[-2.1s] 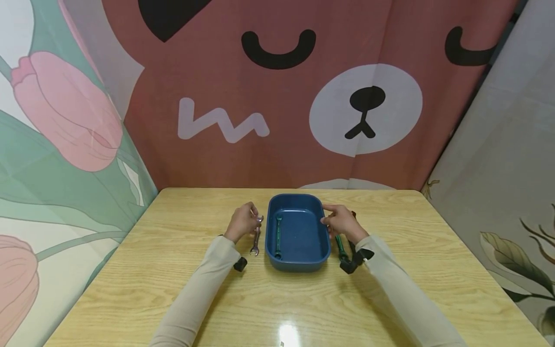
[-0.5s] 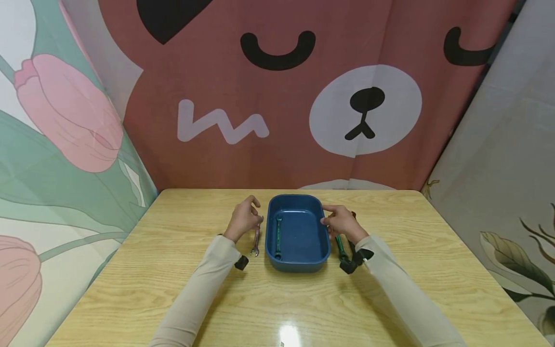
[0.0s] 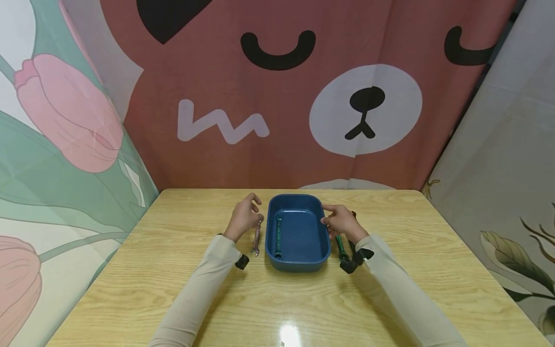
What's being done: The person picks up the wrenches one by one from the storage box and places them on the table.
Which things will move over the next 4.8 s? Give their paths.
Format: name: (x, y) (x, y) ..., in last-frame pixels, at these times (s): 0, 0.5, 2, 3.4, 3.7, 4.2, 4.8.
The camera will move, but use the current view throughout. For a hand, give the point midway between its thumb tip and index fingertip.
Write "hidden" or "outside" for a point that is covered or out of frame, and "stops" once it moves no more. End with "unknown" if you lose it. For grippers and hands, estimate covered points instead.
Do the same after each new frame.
left hand: (264, 211) (265, 210) (276, 209) (285, 212) (286, 213) (287, 217) (288, 219)

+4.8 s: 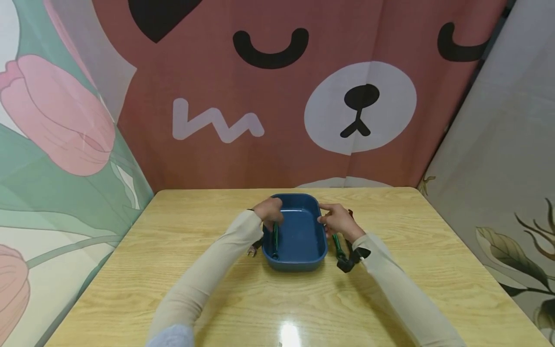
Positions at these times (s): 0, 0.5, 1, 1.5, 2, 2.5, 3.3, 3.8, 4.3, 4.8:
green wrench: (275, 237) (275, 237) (275, 237) (275, 237) hidden hidden hidden hidden hidden (286, 230)
left hand: (284, 219) (287, 216) (288, 212) (285, 218) (286, 220) (287, 227) (294, 226) (293, 225) (298, 220) (295, 223)

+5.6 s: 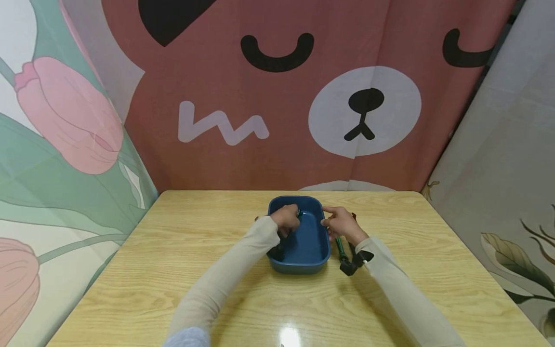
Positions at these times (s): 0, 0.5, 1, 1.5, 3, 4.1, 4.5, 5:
green wrench: (290, 230) (288, 228) (284, 225) (284, 223) (276, 220) (269, 216) (265, 215) (261, 217)
left hand: (297, 223) (295, 219) (292, 216) (291, 216) (283, 206) (274, 202) (271, 202) (266, 204)

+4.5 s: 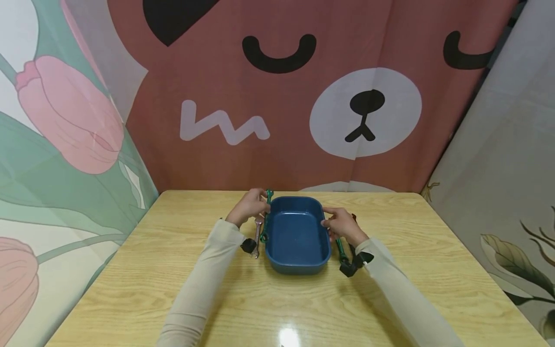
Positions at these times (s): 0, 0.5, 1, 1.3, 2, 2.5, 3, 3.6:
green wrench: (266, 216) (262, 218) (257, 221) (253, 224) (248, 229) (246, 234) (245, 236) (245, 239)
left hand: (272, 203) (267, 205) (263, 209) (260, 212) (253, 217) (251, 222) (249, 226) (249, 228)

